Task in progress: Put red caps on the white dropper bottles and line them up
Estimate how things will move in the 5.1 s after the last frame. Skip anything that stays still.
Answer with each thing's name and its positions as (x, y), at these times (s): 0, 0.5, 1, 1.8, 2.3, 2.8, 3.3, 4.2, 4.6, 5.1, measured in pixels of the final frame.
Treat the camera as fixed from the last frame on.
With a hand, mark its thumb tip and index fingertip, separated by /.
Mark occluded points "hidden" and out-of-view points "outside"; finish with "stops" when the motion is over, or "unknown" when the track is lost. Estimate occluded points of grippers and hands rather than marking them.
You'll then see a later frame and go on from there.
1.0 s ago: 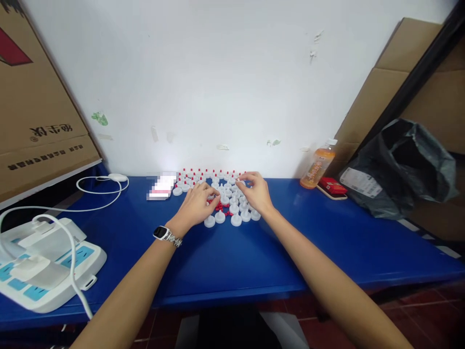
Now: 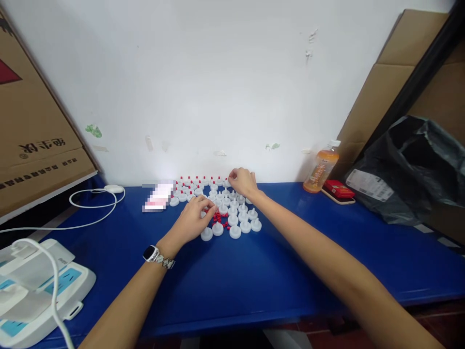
white dropper top: hidden (222, 206) (225, 206) (222, 196) (208, 187) (211, 185) hidden hidden hidden hidden
white dropper top: hidden hidden hidden hidden hidden hidden (216, 202) (218, 203) (243, 189) (228, 182)
left hand: (217, 207)/(215, 213) (216, 204)/(213, 211) (220, 206)/(219, 213) (209, 202)/(211, 206) (206, 207)/(205, 202) (204, 206)/(206, 202) (220, 207)/(218, 200) (213, 198)/(213, 213) (211, 198)/(207, 212) (214, 208)/(213, 214)
right hand: (231, 178)/(229, 179) (221, 210)/(215, 206) (224, 210)/(217, 202) (222, 192)/(220, 191) (206, 184)/(206, 186) (215, 179)/(213, 181) (218, 199)/(222, 198) (220, 208)/(210, 200) (241, 189)/(237, 186) (227, 181)/(225, 181)

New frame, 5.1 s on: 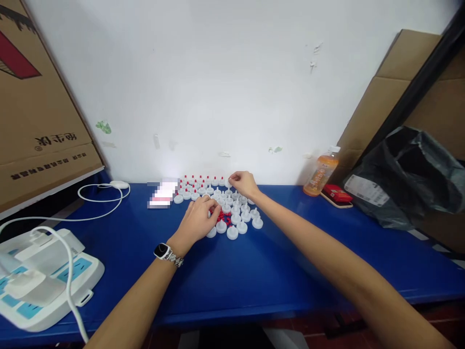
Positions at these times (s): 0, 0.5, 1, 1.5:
left hand: (220, 206)/(218, 212) (202, 200)/(198, 207) (192, 198)/(189, 203) (202, 194)/(199, 200)
right hand: (232, 181)/(229, 181) (225, 186)/(225, 187) (198, 190)/(202, 189) (206, 194)/(205, 192)

